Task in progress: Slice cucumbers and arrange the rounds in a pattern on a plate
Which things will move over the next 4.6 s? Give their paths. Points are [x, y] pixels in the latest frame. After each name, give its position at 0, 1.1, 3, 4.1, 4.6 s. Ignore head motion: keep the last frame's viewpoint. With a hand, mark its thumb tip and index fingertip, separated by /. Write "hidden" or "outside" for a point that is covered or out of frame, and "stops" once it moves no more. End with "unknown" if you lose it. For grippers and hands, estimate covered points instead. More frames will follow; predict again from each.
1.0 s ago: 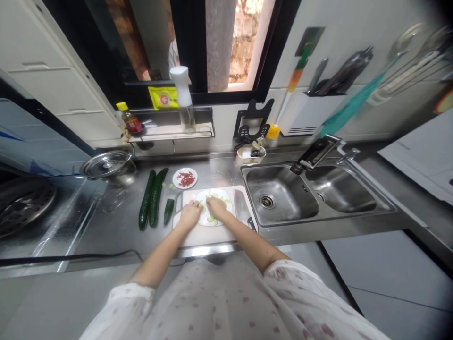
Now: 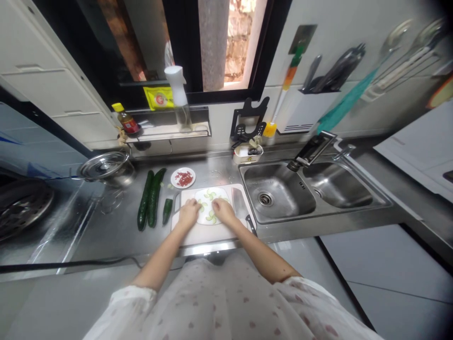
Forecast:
small red garnish piece: hidden hidden hidden [191, 183] [204, 183]
right hand: [214, 204]/[212, 204] [222, 209]/[219, 211] [227, 210]/[224, 210] [220, 201]/[217, 203] [208, 185]/[207, 186]

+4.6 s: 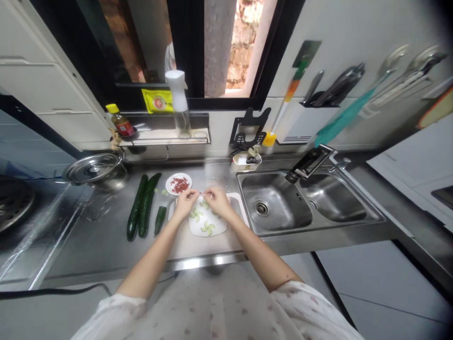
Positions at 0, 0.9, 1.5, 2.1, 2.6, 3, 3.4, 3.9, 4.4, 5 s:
small red garnish piece: [200, 193] [198, 196] [203, 202] [204, 203] [205, 203] [207, 203] [206, 203] hidden hidden hidden
left hand: [198, 193]/[198, 194] [197, 197]/[197, 195] [200, 201]/[201, 202] [202, 201]/[203, 203] [203, 201]/[203, 203] [203, 202]/[204, 202] [203, 201]/[204, 202] [200, 201]/[202, 202] [197, 204]/[198, 204] [179, 191]/[179, 190]
right hand: [205, 195]/[204, 196] [209, 194]/[208, 196] [210, 201]/[209, 203] [208, 201]/[209, 204] [209, 202]/[209, 202] [210, 202]/[210, 201] [210, 202]/[211, 202] [212, 200]/[211, 203] [218, 211]/[215, 215] [222, 216]/[219, 219]

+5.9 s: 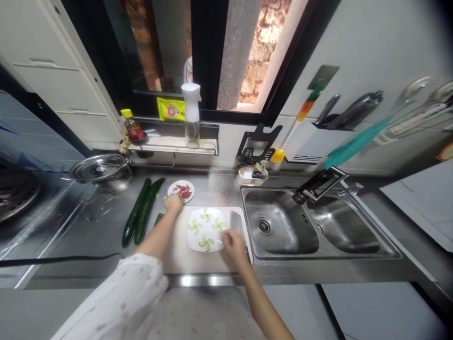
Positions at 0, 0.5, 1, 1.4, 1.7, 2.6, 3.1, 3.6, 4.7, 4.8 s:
small red garnish piece: hidden hidden hidden [196, 196] [201, 202] [208, 206] [208, 210] [212, 223] [215, 227] [216, 227]
left hand: [183, 197]/[179, 199] [185, 192]/[184, 191] unknown
right hand: [225, 234]/[222, 237] [224, 233]/[220, 236] [221, 234]/[219, 236] [211, 219]/[209, 220] [206, 213]/[205, 210] [212, 209]/[209, 212] [217, 215]/[216, 216] [222, 224]/[221, 225] [221, 224]/[220, 226] unknown

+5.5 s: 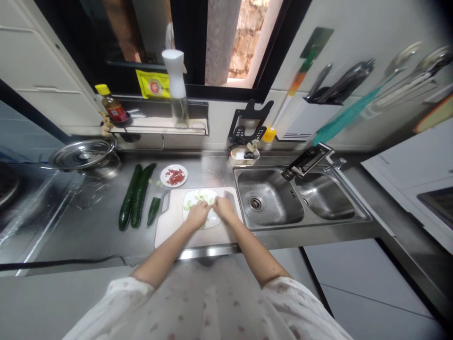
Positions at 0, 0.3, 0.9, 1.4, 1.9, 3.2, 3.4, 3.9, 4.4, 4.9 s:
small red garnish piece: hidden hidden hidden hidden hidden hidden [180, 175] [189, 183] [196, 186] [198, 190]
left hand: [207, 211]/[213, 206] [206, 212]/[213, 206] [208, 211]/[214, 206] [182, 191]/[184, 188] [177, 182]/[178, 179] unknown
right hand: [215, 205]/[216, 204] [216, 203]/[217, 202] [217, 202]/[217, 202] [221, 207]/[219, 212] [220, 210]/[218, 213] [220, 213]/[218, 215] [219, 212]/[217, 215] [206, 192]/[204, 192] [199, 188]/[197, 188] [200, 190]/[200, 194]

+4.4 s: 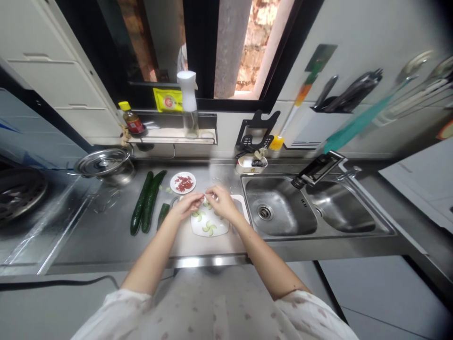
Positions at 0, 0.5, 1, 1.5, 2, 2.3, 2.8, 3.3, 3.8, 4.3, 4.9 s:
small red garnish piece: [205, 194] [206, 197] [206, 202] [208, 214] [208, 227] [209, 227] [210, 227] [209, 227] [210, 227] [209, 228] hidden
left hand: [204, 195]/[201, 199] [205, 196]/[205, 200] [207, 202]/[205, 206] [206, 214]/[205, 217] [205, 225]/[205, 226] [207, 225]/[206, 227] [207, 225]/[206, 227] [204, 225]/[205, 225] [207, 227]/[206, 226] [207, 225]/[207, 226] [202, 221]/[203, 221]
right hand: [207, 195]/[205, 196] [209, 197]/[209, 201] [210, 202]/[208, 204] [212, 214]/[211, 216] [213, 225]/[213, 228] [213, 226]/[213, 229] [213, 225]/[213, 227] [215, 223]/[214, 226] [214, 225]/[214, 226] [213, 225]/[213, 227] [215, 221]/[213, 223]

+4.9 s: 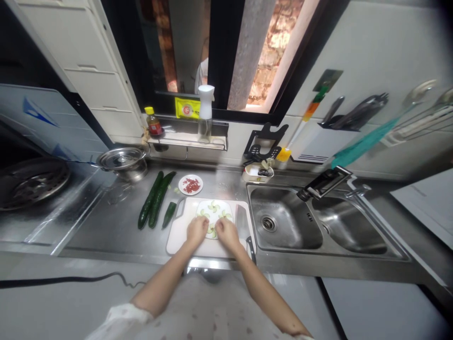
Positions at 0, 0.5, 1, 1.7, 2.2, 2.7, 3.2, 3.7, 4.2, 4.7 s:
small red garnish piece: hidden hidden hidden hidden hidden hidden hidden [195, 189] [205, 200] [205, 204]
left hand: [206, 223]/[207, 223] [193, 199]/[193, 197] [190, 191]/[190, 188] [191, 189]/[190, 187] [192, 189]/[187, 190] [192, 187]/[189, 186] [192, 184]/[192, 185] [196, 188]/[197, 189] [203, 201]/[203, 203] [203, 204]/[203, 207]
right hand: [219, 224]/[217, 226] [226, 226]/[223, 229] [230, 228]/[226, 228] [229, 227]/[225, 227] [228, 228]/[225, 228] [228, 228]/[225, 229] [226, 227]/[222, 229] [220, 216]/[217, 216] [210, 201]/[207, 201] [207, 204]/[207, 206]

